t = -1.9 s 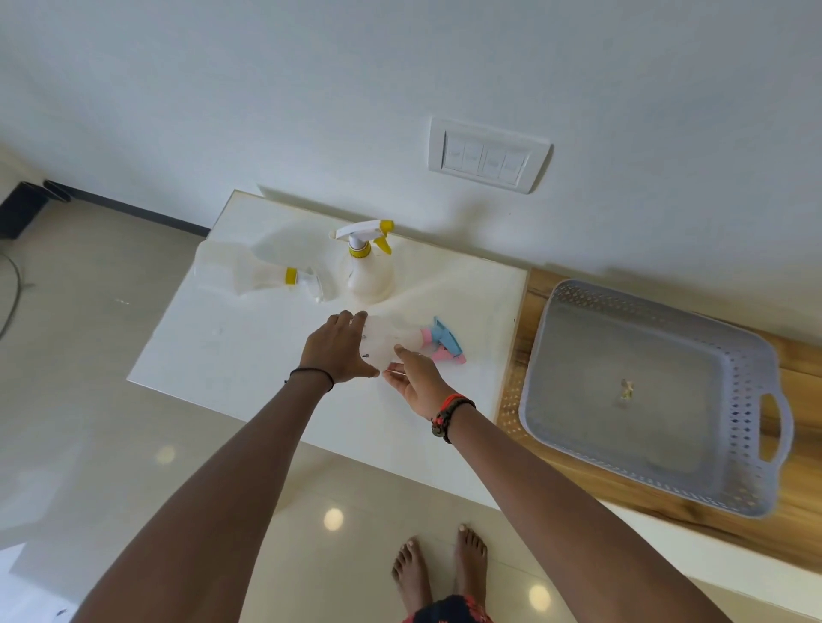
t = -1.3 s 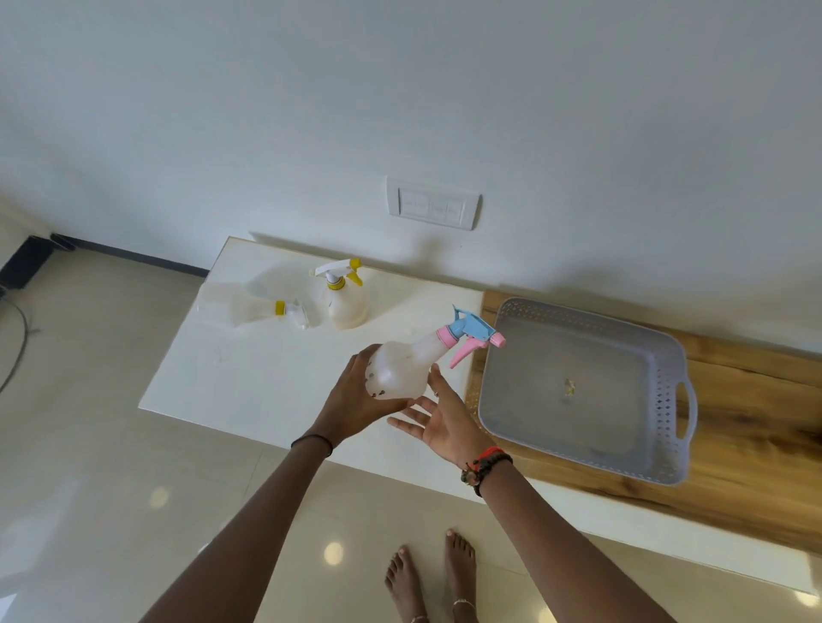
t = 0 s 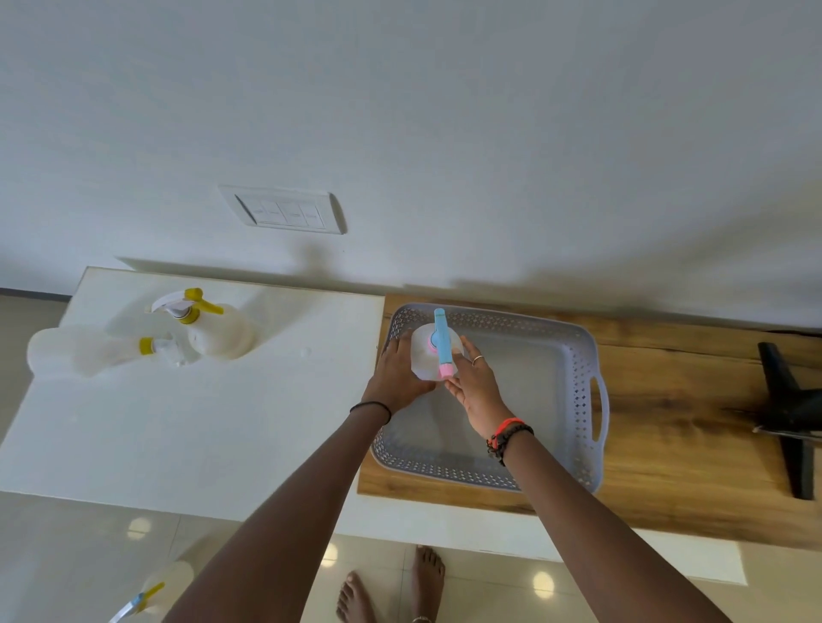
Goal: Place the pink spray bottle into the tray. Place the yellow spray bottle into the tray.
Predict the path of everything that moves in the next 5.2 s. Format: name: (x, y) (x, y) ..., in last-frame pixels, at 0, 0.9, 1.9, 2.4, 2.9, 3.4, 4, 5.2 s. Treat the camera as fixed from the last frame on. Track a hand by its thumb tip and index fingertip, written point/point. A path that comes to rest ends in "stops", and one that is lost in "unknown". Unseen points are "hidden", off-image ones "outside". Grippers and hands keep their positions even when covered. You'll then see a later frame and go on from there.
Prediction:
spray bottle with yellow trigger and yellow nozzle: (216, 329) (216, 329) (216, 329) (216, 329) (217, 331) (228, 359) (331, 423) (525, 393)
left hand: (441, 382)/(415, 330) (439, 373)/(410, 326) (217, 387)/(199, 378) (179, 336)/(191, 340) (188, 328)/(206, 330) (192, 352)/(206, 356) (298, 411)/(299, 411) (510, 393)/(496, 374)
right hand: (453, 352)/(460, 337) (466, 372)/(465, 369) (299, 370)/(290, 364) (248, 333)/(244, 309) (232, 342)/(232, 307) (246, 368)/(243, 332) (349, 420)/(354, 404) (550, 400)/(549, 389)

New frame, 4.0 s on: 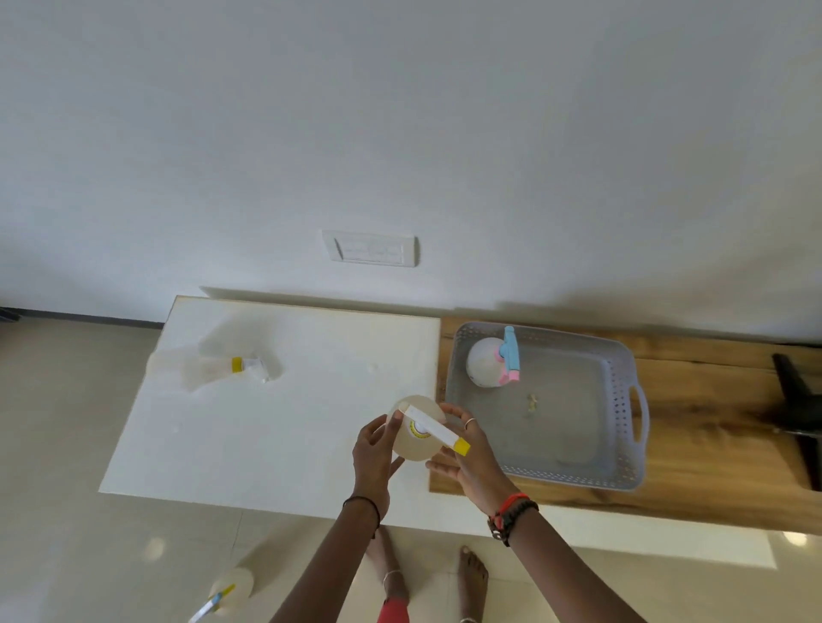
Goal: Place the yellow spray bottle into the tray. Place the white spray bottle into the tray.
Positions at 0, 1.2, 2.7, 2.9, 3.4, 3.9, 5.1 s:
spray bottle with yellow trigger and yellow nozzle: (419, 428) (578, 400) (580, 368) stops
left hand: (397, 417)/(390, 417) (566, 400)/(550, 384) (570, 384)/(556, 377) (553, 411)/(551, 407) (409, 462)/(410, 457) (256, 455)/(260, 452) (212, 402)/(194, 355)
right hand: (440, 424)/(438, 411) (602, 406)/(598, 396) (608, 411)/(604, 400) (590, 432)/(583, 425) (493, 447)/(490, 446) (354, 427)/(358, 426) (234, 382)/(239, 387)

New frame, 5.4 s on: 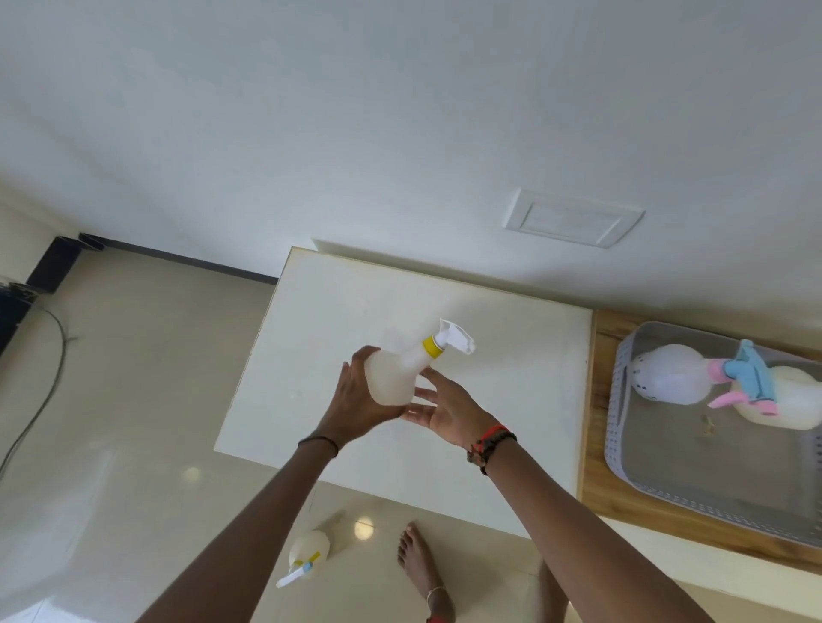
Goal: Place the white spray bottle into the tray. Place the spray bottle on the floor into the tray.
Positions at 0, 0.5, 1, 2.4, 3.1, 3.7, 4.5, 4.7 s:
spray bottle with white head and yellow collar: (403, 369) (567, 428) (694, 463) (680, 455) stops
left hand: (407, 410)/(375, 353) (589, 480)/(550, 393) (735, 518)/(684, 426) (711, 510)/(669, 438) (529, 603)/(485, 571) outside (276, 593)/(279, 592) (285, 562)/(293, 557)
right hand: (414, 369)/(406, 368) (605, 438)/(592, 420) (739, 479)/(726, 453) (747, 493)/(728, 460) (606, 597)/(597, 563) outside (341, 561)/(332, 546) (321, 549)/(315, 534)

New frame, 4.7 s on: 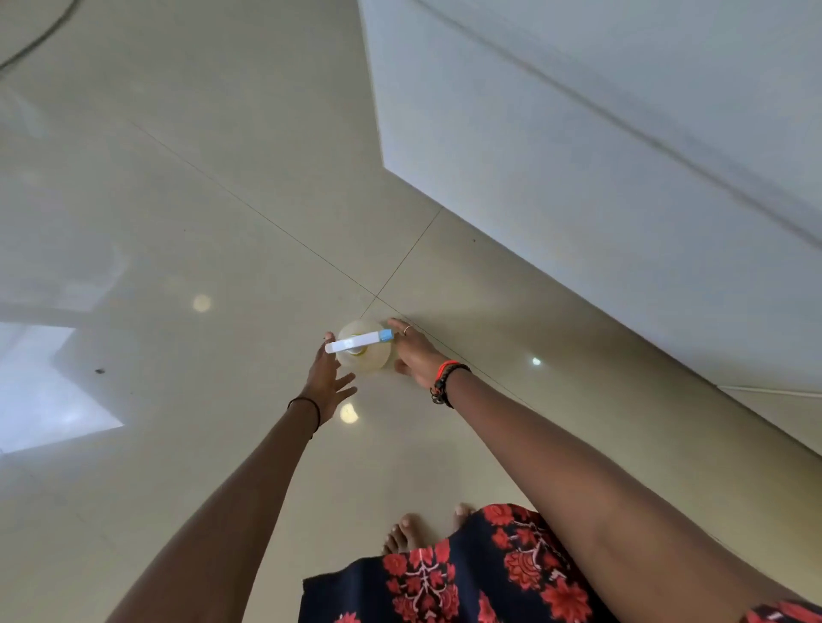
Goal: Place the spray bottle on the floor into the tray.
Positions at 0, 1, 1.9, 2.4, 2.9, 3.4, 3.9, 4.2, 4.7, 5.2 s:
spray bottle with yellow trigger and blue nozzle: (362, 347) (506, 343) hidden hidden hidden outside outside outside outside outside
left hand: (337, 334)/(342, 341) (467, 316)/(423, 294) unknown
right hand: (392, 339)/(382, 323) (641, 335)/(579, 295) unknown

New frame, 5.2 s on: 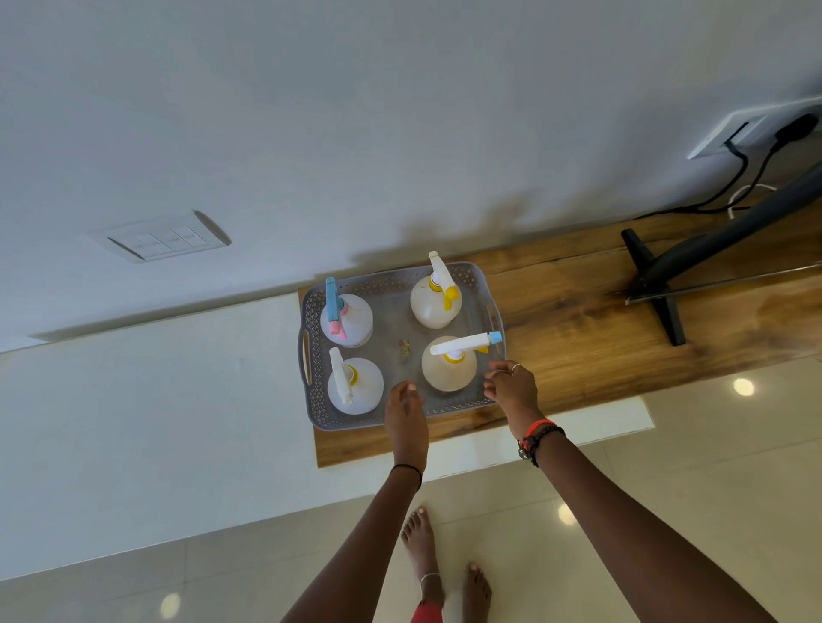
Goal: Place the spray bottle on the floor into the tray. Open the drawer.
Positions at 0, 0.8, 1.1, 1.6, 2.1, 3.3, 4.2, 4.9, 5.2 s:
white cabinet drawer: (497, 453) (497, 453) (497, 453) (497, 453) (497, 453) (487, 451) (497, 479) stops
left hand: (410, 390)/(415, 386) (420, 506)/(428, 499) (409, 516)/(410, 505) (382, 514)/(378, 504) (370, 516)/(365, 506) (403, 515)/(397, 505) (433, 520)/(431, 516) (451, 508)/(449, 492) (451, 512)/(450, 496)
right hand: (498, 381)/(488, 371) (598, 456)/(598, 452) (640, 468)/(633, 465) (642, 451)/(644, 430) (633, 450)/(636, 418) (647, 437)/(636, 410) (599, 491)/(597, 460) (512, 501)/(500, 482) (527, 507)/(501, 487)

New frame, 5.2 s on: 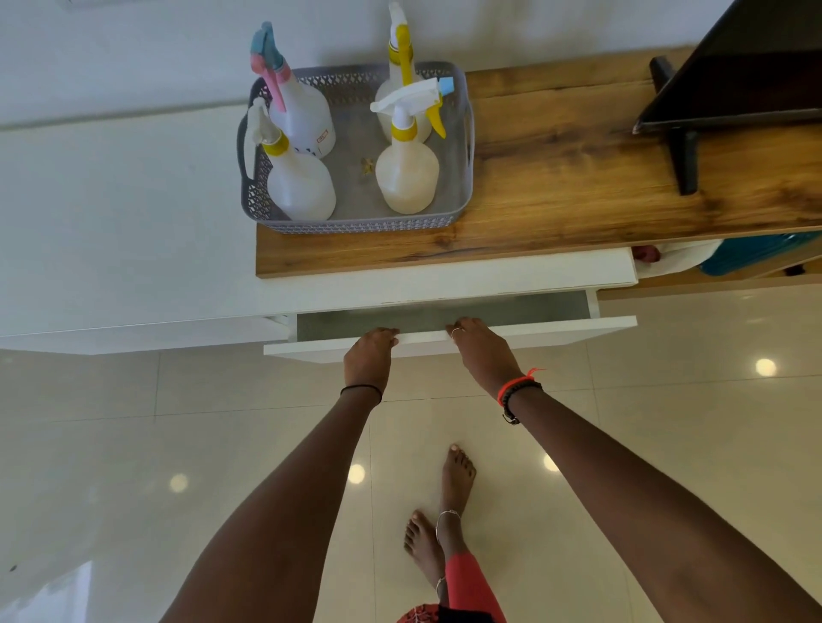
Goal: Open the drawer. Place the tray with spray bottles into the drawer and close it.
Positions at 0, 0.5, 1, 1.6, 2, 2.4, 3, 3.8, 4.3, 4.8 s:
white cabinet drawer: (447, 329) (445, 337) (447, 355) (448, 368) (449, 384) (451, 399) (453, 411) stops
left hand: (391, 339)/(396, 330) (393, 371)/(397, 360) (394, 410)/(401, 397) (396, 433)/(402, 423) (399, 464)/(405, 453) (402, 495)/(408, 482) (401, 519)/(408, 510) (283, 347)/(297, 347) (207, 189)/(215, 187) (249, 181)/(245, 174)
right hand: (473, 344)/(451, 325) (470, 363)/(456, 362) (466, 401)/(461, 403) (465, 428)/(461, 429) (471, 460)/(463, 460) (472, 493)/(465, 493) (480, 516)/(469, 515) (489, 329)/(490, 331) (495, 159)/(492, 159) (467, 136)/(462, 139)

